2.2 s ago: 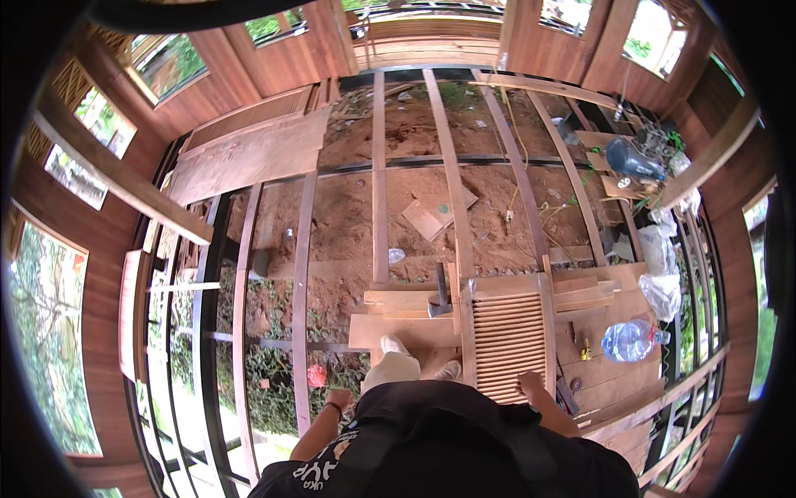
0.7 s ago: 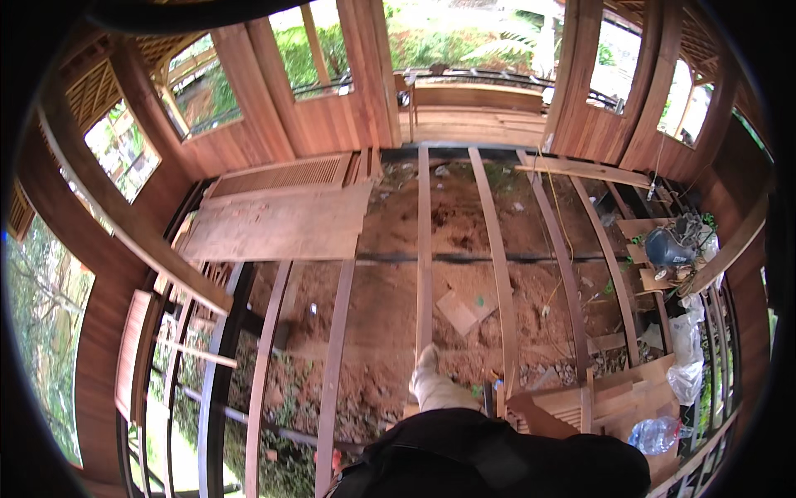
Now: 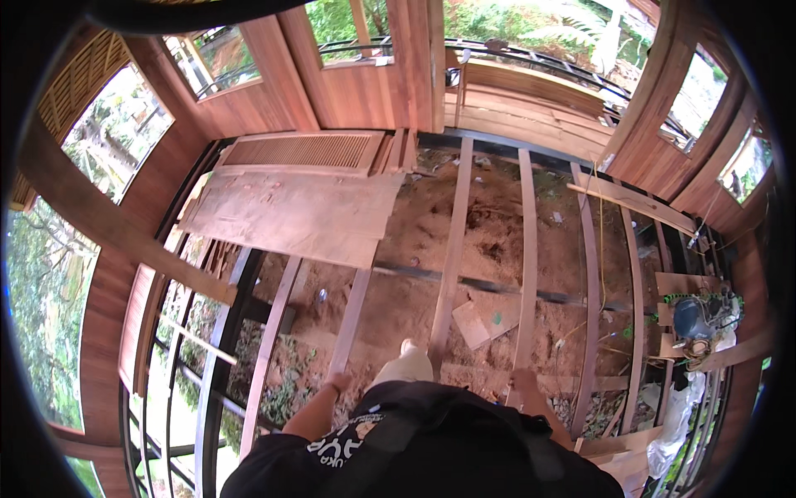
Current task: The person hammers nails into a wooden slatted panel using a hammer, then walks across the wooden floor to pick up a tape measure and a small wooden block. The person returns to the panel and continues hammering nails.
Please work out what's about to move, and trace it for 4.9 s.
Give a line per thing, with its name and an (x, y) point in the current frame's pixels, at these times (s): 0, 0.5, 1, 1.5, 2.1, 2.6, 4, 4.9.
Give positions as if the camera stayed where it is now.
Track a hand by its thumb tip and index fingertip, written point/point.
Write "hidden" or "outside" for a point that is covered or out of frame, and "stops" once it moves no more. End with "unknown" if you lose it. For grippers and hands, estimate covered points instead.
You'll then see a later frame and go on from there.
left hand: (348, 385)/(346, 383) (369, 307)/(369, 310) (365, 290)/(360, 294) (314, 230)/(313, 234) (301, 188)/(302, 190) (299, 149)/(302, 151) (305, 137)/(307, 140) (309, 124)/(312, 126)
right hand: (508, 374)/(508, 375) (522, 335)/(522, 335) (503, 220)/(507, 224) (406, 165)/(407, 168) (419, 93)/(422, 97) outside outside outside

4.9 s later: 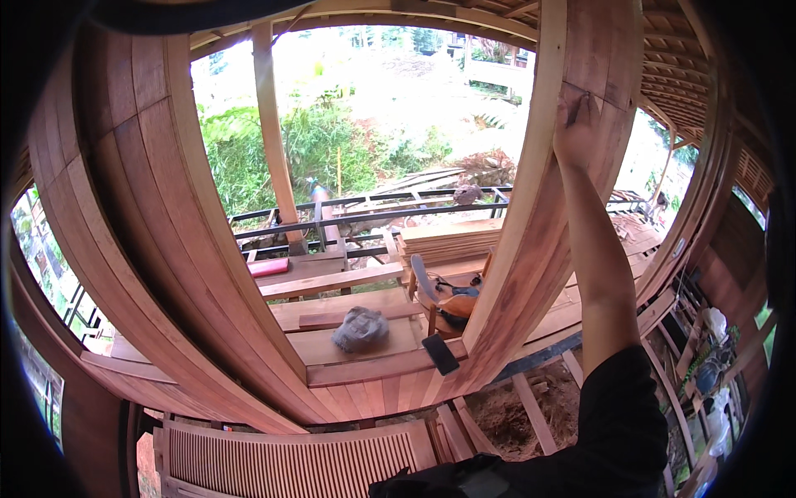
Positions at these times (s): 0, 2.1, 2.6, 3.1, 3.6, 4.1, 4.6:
black smartphone: (440, 354) (437, 349) (427, 350) (422, 345) (401, 361) (388, 361) (394, 340)
left hand: (340, 486)/(342, 482) (437, 370)/(422, 346) (433, 363)/(428, 364) (419, 352)/(430, 354) (387, 360)/(406, 362) (384, 363)/(392, 354) (393, 363)/(371, 326)

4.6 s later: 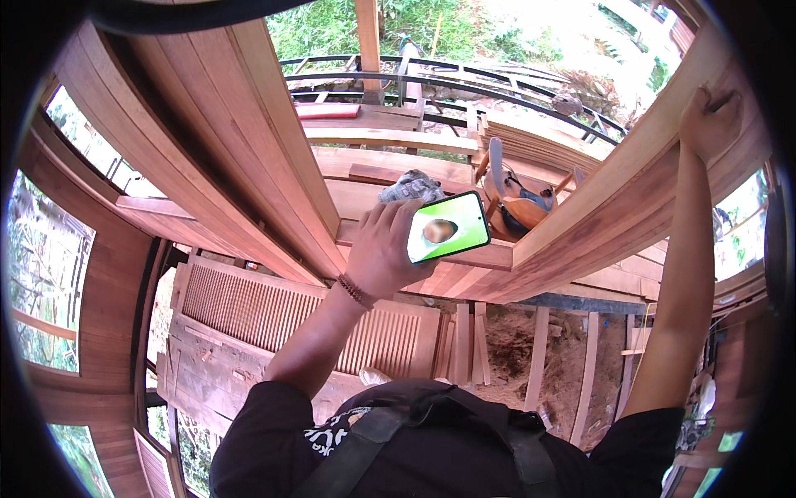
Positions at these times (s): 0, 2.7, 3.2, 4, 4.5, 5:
black smartphone: (444, 228) (462, 248) stops
left hand: (432, 252)/(421, 199) (332, 436)/(322, 434) (381, 478)/(381, 479) outside (435, 492)/(440, 486) (382, 483)/(387, 478)

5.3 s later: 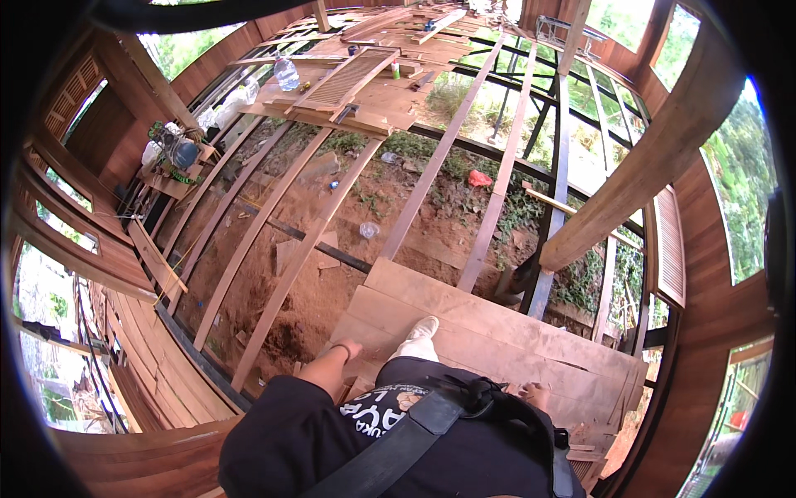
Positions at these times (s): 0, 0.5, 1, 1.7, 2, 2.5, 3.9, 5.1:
left hand: (360, 348)/(356, 349) (399, 334)/(396, 338) (367, 336)/(362, 336) (408, 280)/(407, 275) (457, 277)/(454, 278) (563, 335)/(560, 333) (557, 412)/(551, 415) (312, 339)/(316, 342)
right hand: (527, 384)/(524, 385) (494, 430)/(495, 428) (482, 425)/(485, 428) (464, 423)/(462, 430) (443, 430)/(436, 437) (442, 452)/(437, 446) (463, 320)/(464, 315) (458, 286)/(463, 289)

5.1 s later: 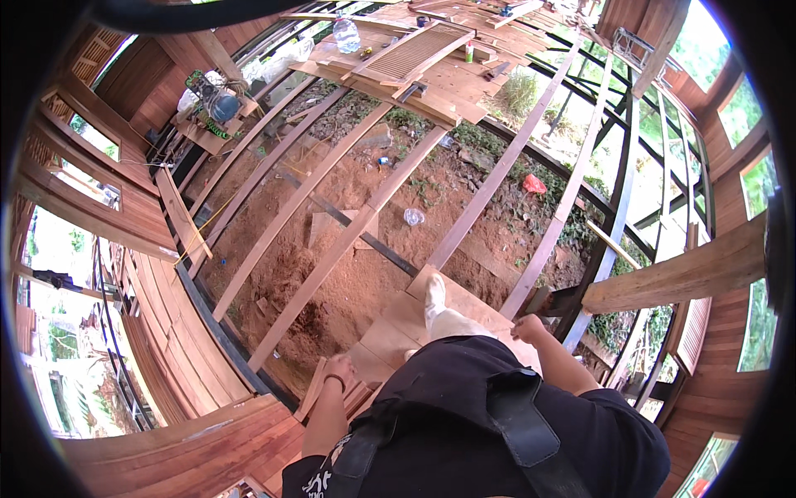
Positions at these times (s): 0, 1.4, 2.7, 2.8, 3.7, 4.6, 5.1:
left hand: (349, 357)/(352, 359) (292, 228)/(295, 231) (298, 136)/(300, 139) (296, 134)/(297, 136) (291, 92)/(291, 97) (257, 76)/(257, 76) (285, 54)/(285, 58)
right hand: (510, 331)/(514, 334) (433, 217)/(440, 222) (399, 114)/(400, 118) (394, 116)/(396, 120) (382, 77)/(383, 79) (339, 58)/(340, 61) (351, 53)/(351, 54)

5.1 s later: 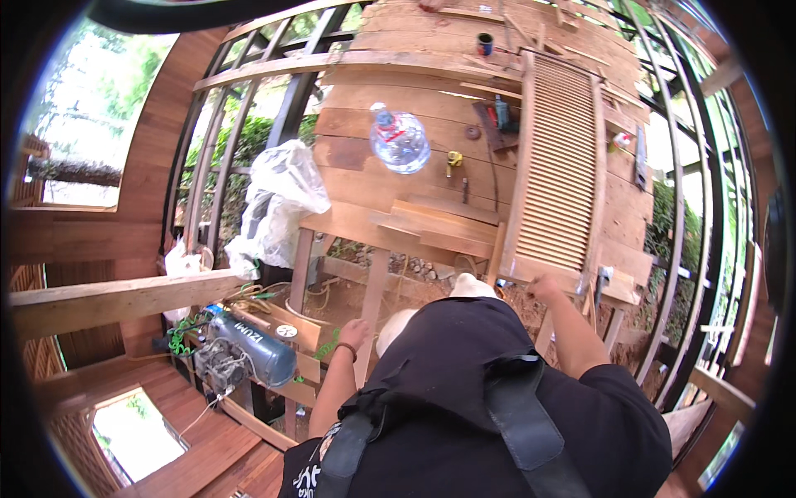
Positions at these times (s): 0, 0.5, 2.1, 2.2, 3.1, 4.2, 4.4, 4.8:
yellow tape measure: (455, 158) (455, 158) (455, 158) (455, 158) (455, 161) (460, 39) outside outside
left hand: (365, 322)/(364, 321) (340, 314)/(341, 314) (367, 10)/(369, 12) (376, 7)/(377, 8) (515, 63)/(516, 61) (453, 12)/(452, 16) outside/(461, 7) outside
right hand: (529, 289)/(531, 292) (485, 204)/(485, 210) (430, 67)/(426, 71) (426, 73)/(422, 76) (446, 169)/(441, 188) (444, 51)/(452, 58) outside outside

